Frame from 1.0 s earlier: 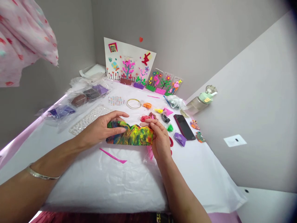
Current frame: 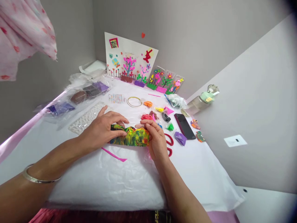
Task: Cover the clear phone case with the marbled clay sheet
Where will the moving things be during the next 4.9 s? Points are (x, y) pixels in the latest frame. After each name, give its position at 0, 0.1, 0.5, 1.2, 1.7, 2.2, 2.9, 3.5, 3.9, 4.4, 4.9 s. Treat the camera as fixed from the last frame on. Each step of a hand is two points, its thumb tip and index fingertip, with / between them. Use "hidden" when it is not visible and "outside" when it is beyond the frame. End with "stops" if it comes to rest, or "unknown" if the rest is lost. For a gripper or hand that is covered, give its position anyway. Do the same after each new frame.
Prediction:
phone case covered in marbled clay: (129, 136) (129, 136) (128, 137) (129, 137) (129, 138) (128, 138) (128, 138) (127, 140) (127, 141) (128, 140) (123, 144)
left hand: (130, 133)/(128, 126) (129, 133)/(125, 129) (127, 131)/(124, 133) (131, 130)/(126, 134) (131, 130)/(128, 135) (130, 134)/(130, 127) (131, 134)/(129, 131) (131, 133)/(129, 135) (130, 134)/(129, 135) (130, 137)/(129, 130) (127, 137)/(128, 135)
right hand: (146, 123)/(143, 122) (145, 123)/(142, 122) (145, 124)/(142, 123) (146, 123)/(142, 123) (145, 123)/(142, 123) (144, 124)/(141, 124) (143, 125)/(139, 124) (142, 126)/(138, 125) (141, 127)/(137, 125) (142, 126)/(137, 125) (129, 136)/(132, 135)

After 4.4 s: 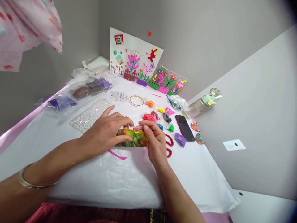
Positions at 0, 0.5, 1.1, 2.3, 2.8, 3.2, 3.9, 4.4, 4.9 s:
phone case covered in marbled clay: (129, 138) (124, 142) (125, 141) (122, 140) (122, 143) (113, 153) (110, 151) stops
left hand: (132, 136)/(131, 129) (128, 136)/(130, 134) (131, 134)/(130, 135) (129, 130)/(128, 131) (129, 136)/(130, 134) (132, 137)/(127, 138) (133, 135)/(128, 135) (132, 128)/(127, 136) (135, 132)/(128, 133)
right hand: (145, 126)/(140, 124) (131, 135)/(134, 133) (133, 135)/(136, 135) (140, 131)/(136, 127) (142, 129)/(138, 130) (132, 133)/(132, 137) (132, 132)/(132, 137) (130, 137)/(130, 136) (129, 138)/(131, 136)

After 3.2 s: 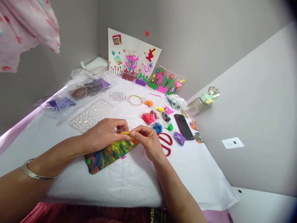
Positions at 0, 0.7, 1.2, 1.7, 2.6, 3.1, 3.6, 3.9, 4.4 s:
phone case covered in marbled clay: (111, 152) (109, 150) (108, 149) (107, 151) (111, 143) (109, 147) (109, 147) (107, 150) (107, 149)
left hand: (131, 136)/(125, 137) (131, 134)/(126, 135) (130, 127)/(125, 135) (133, 131)/(126, 132) (128, 125)/(125, 130) (133, 127)/(126, 132) (133, 128)/(129, 129) (131, 127)/(126, 132) (132, 127)/(128, 127)

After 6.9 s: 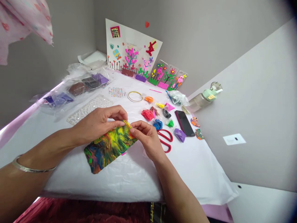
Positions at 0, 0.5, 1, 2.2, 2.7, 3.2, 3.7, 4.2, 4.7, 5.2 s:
phone case covered in marbled clay: (110, 147) (109, 146) (110, 147) (111, 144) (115, 142) (115, 139) (115, 137) (114, 138) (118, 134) (119, 137)
left hand: (125, 123)/(126, 123) (126, 123)/(125, 123) (125, 123)/(126, 122) (127, 122)/(128, 120) (130, 131)/(128, 127) (130, 124)/(130, 126) (128, 123)/(125, 129) (129, 125)/(125, 129) (125, 123)/(122, 128) (125, 132)/(120, 131)
right hand: (129, 129)/(129, 129) (129, 129)/(129, 130) (129, 129)/(129, 130) (131, 128)/(130, 130) (135, 124)/(135, 127) (133, 125)/(133, 127) (133, 125)/(133, 127) (132, 125)/(133, 128) (136, 123)/(137, 126) (136, 123)/(137, 125)

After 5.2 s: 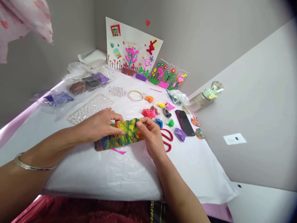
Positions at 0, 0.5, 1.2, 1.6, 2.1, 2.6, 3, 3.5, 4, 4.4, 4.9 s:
phone case covered in marbled clay: (119, 136) (121, 134) (126, 128) (127, 127) (128, 125) (127, 127) (125, 129) (122, 131) (121, 133) (121, 133) (117, 137)
left hand: (125, 131)/(120, 130) (124, 131)/(126, 124) (127, 128)/(126, 118) (126, 122)/(120, 125) (126, 119)/(124, 122) (127, 118)/(123, 124) (128, 119)/(123, 124) (126, 115)/(126, 116) (128, 117)/(129, 114) (127, 115)/(129, 120) (125, 117)/(121, 126)
right hand: (136, 122)/(137, 125) (138, 121)/(139, 124) (133, 125)/(131, 124) (135, 123)/(133, 122) (136, 122)/(134, 122) (135, 123)/(132, 122) (133, 124)/(131, 123) (133, 124)/(129, 123) (132, 126)/(128, 127) (131, 126)/(129, 128) (127, 130)/(127, 132)

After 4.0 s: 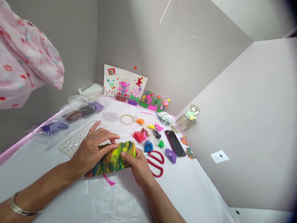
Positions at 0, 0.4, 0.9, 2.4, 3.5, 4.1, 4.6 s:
phone case covered in marbled clay: (111, 159) (111, 159) (107, 163) (110, 160) (107, 167) stops
left hand: (118, 143)/(119, 140) (118, 141)/(120, 145) (115, 143)/(111, 152) (118, 144)/(120, 145) (117, 146)/(122, 147) (117, 146)/(122, 146) (121, 146)/(119, 150)
right hand: (121, 151)/(118, 152) (121, 152)/(119, 153) (117, 155)/(117, 158) (120, 152)/(119, 150) (117, 155)/(117, 153) (118, 154)/(119, 154) (115, 156)/(117, 157)

